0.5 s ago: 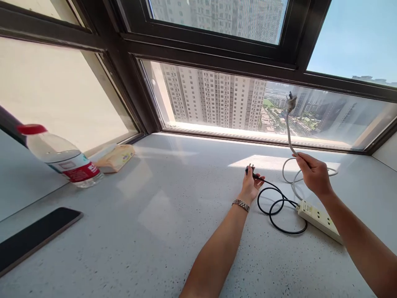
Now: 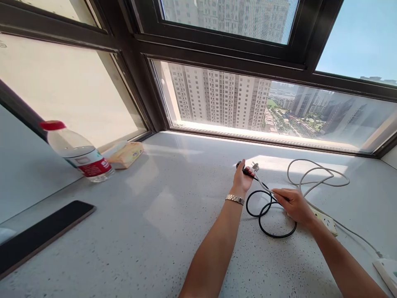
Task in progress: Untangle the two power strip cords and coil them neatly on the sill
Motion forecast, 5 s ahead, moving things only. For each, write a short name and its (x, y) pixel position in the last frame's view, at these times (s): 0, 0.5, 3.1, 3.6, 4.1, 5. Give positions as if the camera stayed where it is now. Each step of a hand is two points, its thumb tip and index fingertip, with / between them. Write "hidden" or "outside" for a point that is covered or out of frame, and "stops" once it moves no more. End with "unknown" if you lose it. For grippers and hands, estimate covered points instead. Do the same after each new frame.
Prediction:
cream power strip with black cord: (321, 221) (323, 222) hidden (383, 197) (374, 200) (380, 201)
white power strip with grey cord: (387, 274) (394, 277) hidden (269, 195) (264, 199) (289, 186)
left hand: (243, 158)/(244, 167) (255, 161)/(253, 164) unknown
right hand: (274, 192)/(268, 191) (269, 203)/(264, 205) (360, 233)/(356, 221) unknown

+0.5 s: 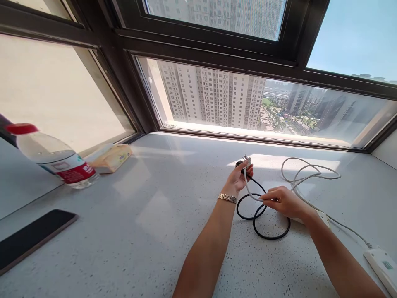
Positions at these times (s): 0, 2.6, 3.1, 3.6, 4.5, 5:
cream power strip with black cord: (318, 218) hidden (372, 191) (365, 194) (370, 195) (368, 194)
white power strip with grey cord: (383, 269) hidden (264, 194) (259, 198) (282, 184) (252, 179)
right hand: (263, 202)/(259, 204) (353, 227)/(349, 215) unknown

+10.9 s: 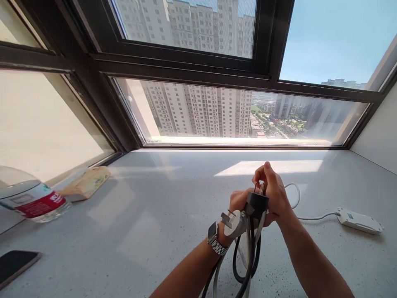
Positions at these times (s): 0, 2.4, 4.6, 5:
cream power strip with black cord: (254, 228) hidden (223, 204) (223, 199)
white power strip with grey cord: (359, 221) (265, 192) (266, 201) (261, 210)
right hand: (266, 160)/(258, 182) (269, 173)/(280, 200) (208, 219)/(215, 190) (249, 192)/(240, 184)

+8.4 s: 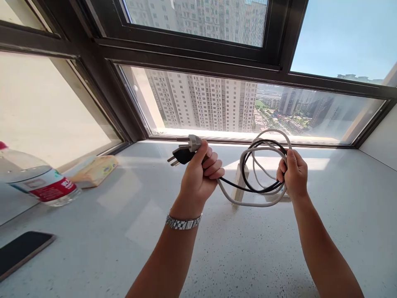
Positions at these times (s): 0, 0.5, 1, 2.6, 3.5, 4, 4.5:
cream power strip with black cord: (240, 184) (233, 182) (235, 202) (240, 213) (234, 207) (235, 202) (233, 196)
white power strip with grey cord: (281, 192) (273, 198) (272, 208) (282, 212) (290, 190) (292, 187) (293, 187)
left hand: (211, 137)/(205, 159) (226, 147)/(208, 164) (250, 173)/(239, 184) (254, 173)/(272, 187) (235, 149)/(250, 177) (261, 182)/(250, 158) (246, 170)/(241, 150)
right hand: (288, 149)/(280, 160) (278, 166)/(268, 174) (277, 206)/(265, 212) (265, 159)/(262, 162) (251, 175)/(251, 156) (248, 180)/(252, 157) (258, 170)/(261, 157)

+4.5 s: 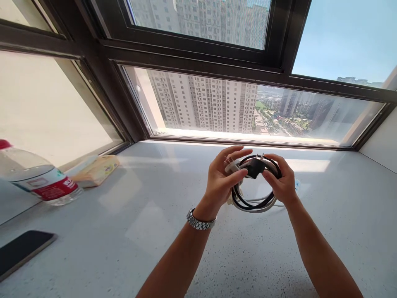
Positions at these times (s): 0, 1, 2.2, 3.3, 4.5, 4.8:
cream power strip with black cord: (236, 197) (237, 201) (238, 207) (234, 206) (236, 198) (238, 198)
white power strip with grey cord: (295, 188) (277, 207) (295, 188) (294, 189) (297, 189) (299, 187)
left hand: (249, 171)/(244, 151) (248, 161)/(244, 155) (263, 181)/(252, 162) (260, 180)/(250, 159) (242, 159)/(231, 160) (247, 171)/(237, 168)
right hand: (261, 171)/(263, 158) (250, 184)/(259, 165) (251, 180)/(255, 177) (249, 183)/(252, 181) (250, 175)/(255, 178) (250, 180)/(255, 183)

